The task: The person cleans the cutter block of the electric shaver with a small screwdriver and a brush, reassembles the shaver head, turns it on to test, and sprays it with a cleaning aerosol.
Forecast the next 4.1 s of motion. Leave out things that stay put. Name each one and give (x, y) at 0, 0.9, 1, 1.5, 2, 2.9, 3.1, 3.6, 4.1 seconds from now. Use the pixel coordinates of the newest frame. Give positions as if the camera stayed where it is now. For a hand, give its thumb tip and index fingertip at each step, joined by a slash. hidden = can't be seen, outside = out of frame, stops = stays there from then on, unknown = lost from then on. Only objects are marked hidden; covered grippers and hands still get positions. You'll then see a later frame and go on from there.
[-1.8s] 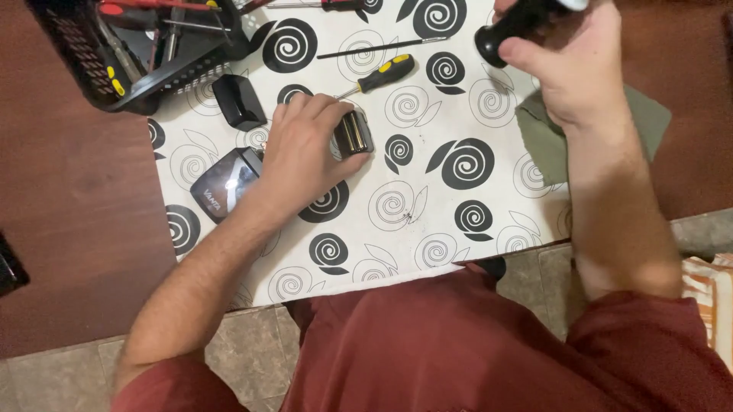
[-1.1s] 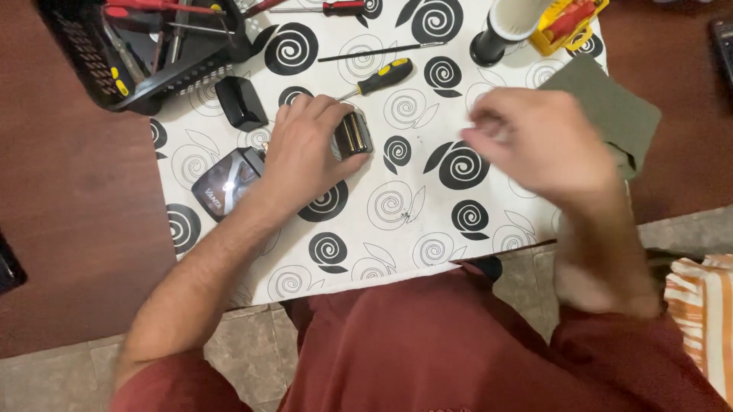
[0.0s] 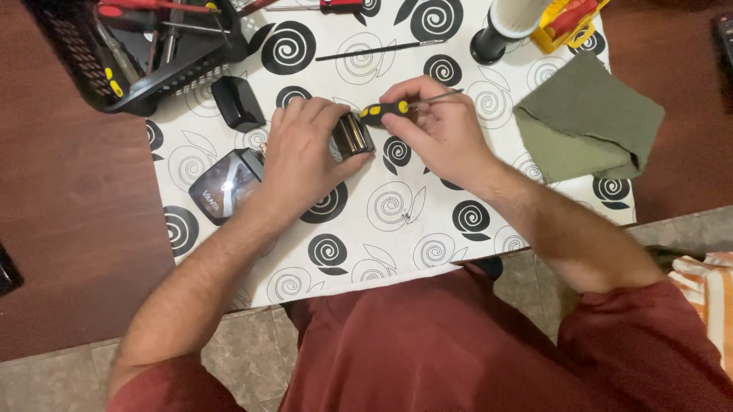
black shaver foil head: (352, 135) (352, 134) (352, 134) (353, 136) (353, 131) (359, 132) (362, 134) (357, 134) (325, 103)
black and yellow screwdriver: (399, 108) (383, 143) (382, 147) (392, 139) (391, 149) (407, 114) (414, 107) (409, 113) (437, 83)
left hand: (370, 158)/(349, 111) (366, 158)/(346, 110) (368, 158)/(346, 111) (365, 158)/(345, 111) (367, 152)/(341, 109) (370, 158)/(357, 105) (368, 159)/(359, 108) (368, 157)/(361, 108) (338, 127)/(326, 77)
right hand: (387, 119)/(388, 105) (379, 133)/(372, 132) (380, 138)/(371, 136) (382, 141)/(383, 131) (379, 143)/(389, 142) (395, 115)/(407, 109) (399, 110)/(410, 100) (395, 119)/(407, 110) (416, 88)/(437, 72)

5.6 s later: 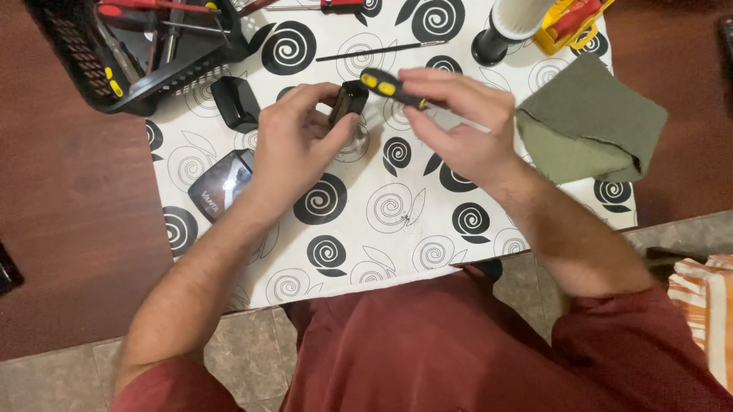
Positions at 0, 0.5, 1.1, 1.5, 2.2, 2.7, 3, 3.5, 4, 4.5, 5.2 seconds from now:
black shaver foil head: (348, 105) (348, 117) (336, 135) (323, 145) (345, 117) (345, 112) (346, 111) (308, 80) (271, 56) (279, 61) (336, 110)
black and yellow screwdriver: (411, 100) (446, 77) (450, 77) (426, 85) (445, 81) (463, 84) (502, 79) (479, 117) stops
black-handled brush with white bristles: (507, 24) (507, 24) (507, 24) (507, 24) (507, 24) (507, 24) (507, 24) (507, 24) (377, 154) (394, 126) (449, 65)
left hand: (353, 118)/(345, 94) (353, 168)/(343, 75) (341, 184)/(336, 88) (319, 197)/(329, 96) (352, 154)/(342, 85) (346, 142)/(340, 87) (348, 143)/(342, 88) (319, 112)/(294, 52) (287, 81)/(252, 33) (295, 87)/(262, 36) (346, 141)/(329, 80)
right hand: (406, 104)/(405, 84) (438, 73)/(438, 60) (439, 81)/(445, 58) (418, 90)/(427, 66) (437, 91)/(453, 73) (460, 93)/(471, 79) (495, 88)/(502, 71) (492, 58)/outside (401, 166)/(400, 137) (414, 146)/(418, 107) (470, 73)/(505, 27)

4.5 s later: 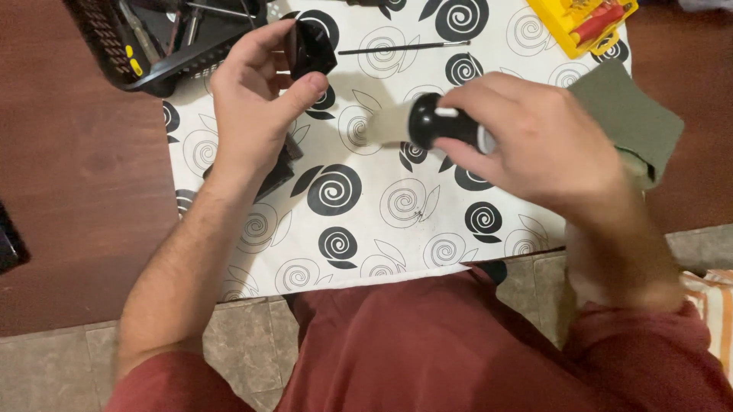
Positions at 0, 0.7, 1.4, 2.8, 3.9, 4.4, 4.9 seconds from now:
black shaver foil head: (310, 49) (363, 103) (369, 112) (369, 112) (379, 133) (378, 133) (371, 132)
black-handled brush with white bristles: (425, 121) (485, 63) (446, 100) (511, 65) (465, 94) (468, 124) (517, 52)
left hand: (325, 77)/(295, 24) (370, 135)/(358, 73) (374, 144)/(369, 84) (371, 145)/(364, 82) (377, 152)/(382, 111) (376, 152)/(382, 112) (358, 149)/(383, 110)
right hand: (439, 143)/(446, 105) (504, 72)/(543, 28) (452, 113)/(484, 74) (523, 79)/(575, 40) (460, 124)/(493, 90) (473, 146)/(493, 117) (523, 72)/(578, 40)

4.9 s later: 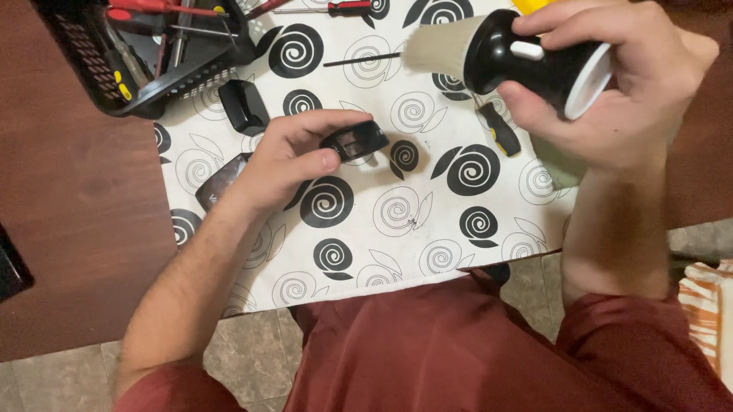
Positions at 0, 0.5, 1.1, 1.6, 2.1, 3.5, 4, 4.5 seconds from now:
black shaver foil head: (355, 141) (357, 138) (332, 110) (342, 113) (353, 128) (351, 133) stops
black-handled brush with white bristles: (493, 54) (480, 68) (466, 67) (457, 83) (436, 119) (417, 95) (422, 88) (425, 121)
left hand: (342, 159)/(366, 117) (358, 160)/(362, 109) (305, 94)/(324, 80) (350, 142)/(350, 91) (361, 162)/(361, 99) (354, 169)/(363, 104) stops
right hand: (500, 74)/(553, 39) (497, 91)/(540, 46) (480, 77)/(523, 44) (470, 96)/(513, 57) (432, 138)/(465, 87) (399, 108)/(442, 61) (407, 97)/(453, 50) (406, 124)/(448, 72)

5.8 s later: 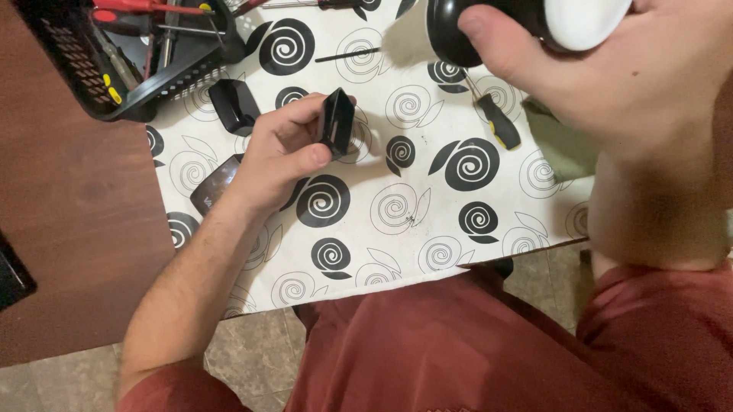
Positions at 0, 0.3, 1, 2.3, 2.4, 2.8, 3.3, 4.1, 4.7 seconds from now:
black shaver foil head: (336, 122) (333, 120) (341, 120) (337, 123) (329, 104) (358, 119) (377, 127) (379, 111) (363, 118)
black-handled brush with white bristles: (464, 25) (429, 71) (433, 38) (471, 40) (480, 23) outside (455, 35) (461, 23) (449, 28)
left hand: (328, 152)/(354, 110) (319, 133)/(348, 119) (349, 142)/(353, 116) (356, 156)/(328, 104) (349, 135)/(317, 73) (340, 138)/(336, 98) (396, 141)/(362, 85) (389, 142)/(358, 94) (328, 141)/(349, 80)
right hand: (476, 5)/(545, 14) (422, 68)/(469, 25) (419, 53)/outside (495, 32)/outside (515, 11)/outside (519, 10)/outside (434, 73)/outside (460, 70)/outside (426, 130)/(445, 99)

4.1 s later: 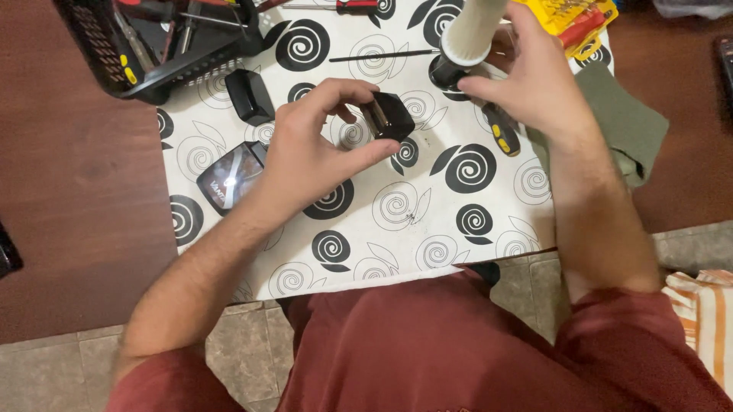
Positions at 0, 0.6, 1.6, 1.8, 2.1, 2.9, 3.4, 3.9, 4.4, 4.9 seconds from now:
black shaver foil head: (387, 117) (375, 120) (384, 123) (385, 121) (388, 128) (388, 125) (389, 124) (387, 121) (384, 119) (272, 108)
left hand: (394, 146)/(369, 100) (342, 137)/(363, 86) (378, 161)/(363, 93) (388, 164)/(361, 88) (395, 170)/(357, 92) (393, 165)/(352, 95) (390, 165)/(353, 97) (388, 160)/(356, 97) (385, 155)/(361, 92) (279, 148)/(229, 78)
right hand: (460, 88)/(485, 12) (430, 137)/(449, 109) (407, 129)/(402, 124) (406, 135)/(398, 123) (413, 143)/(415, 145) (415, 140)/(397, 130) (402, 139)/(397, 126) (407, 133)/(388, 122) (399, 139)/(394, 118) (352, 178)/(333, 121)

